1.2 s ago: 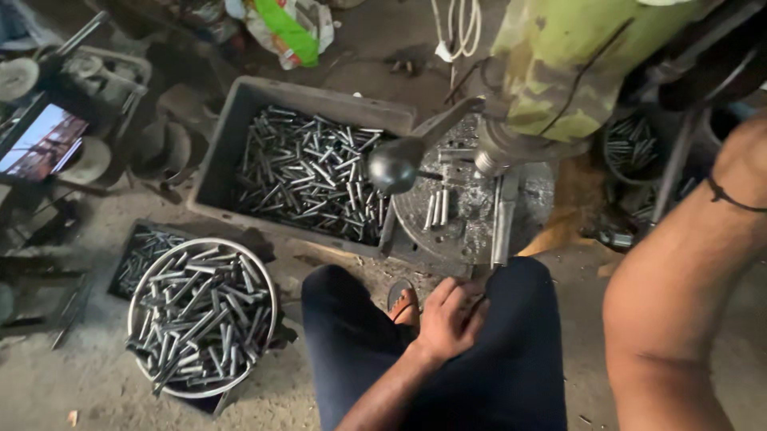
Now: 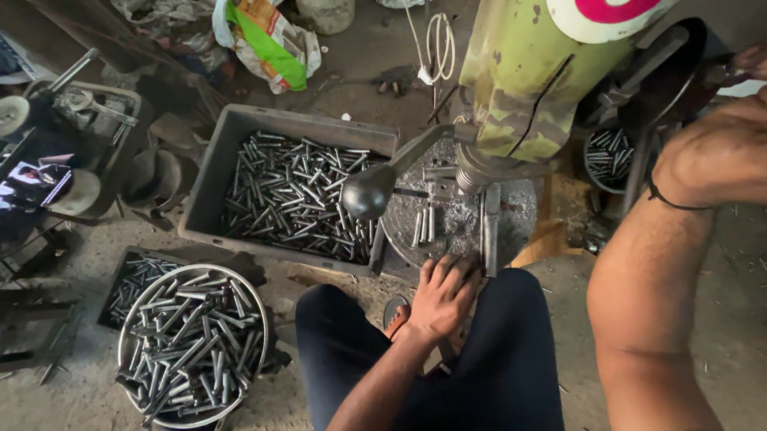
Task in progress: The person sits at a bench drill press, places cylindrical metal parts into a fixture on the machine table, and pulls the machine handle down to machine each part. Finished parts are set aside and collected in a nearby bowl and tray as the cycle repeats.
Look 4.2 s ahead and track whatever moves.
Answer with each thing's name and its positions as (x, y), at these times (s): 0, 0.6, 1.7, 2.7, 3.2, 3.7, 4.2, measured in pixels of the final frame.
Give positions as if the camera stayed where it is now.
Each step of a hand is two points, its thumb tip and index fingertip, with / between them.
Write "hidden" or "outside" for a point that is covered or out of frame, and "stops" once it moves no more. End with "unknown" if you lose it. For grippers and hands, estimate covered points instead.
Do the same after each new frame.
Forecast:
long steel drilling fixture: (490, 230) (501, 231) (555, 215) (534, 218) (582, 224) (491, 224) (498, 224)
drill press feed lever with black grip: (733, 74) hidden (717, 57) (717, 57) (717, 57) (717, 57) hidden
left hand: (469, 293)/(479, 268) (490, 294)/(508, 273) (557, 225)/(561, 213) (527, 221)/(523, 216) (570, 263)/(579, 249) (447, 268)/(443, 243) (405, 223)/(394, 218)
right hand: outside/(723, 87) (714, 78)/(700, 80) (569, 240)/(576, 232) (532, 243)/(548, 222) (565, 253)/(579, 232) (500, 244)/(504, 223) (532, 246)/(533, 235)

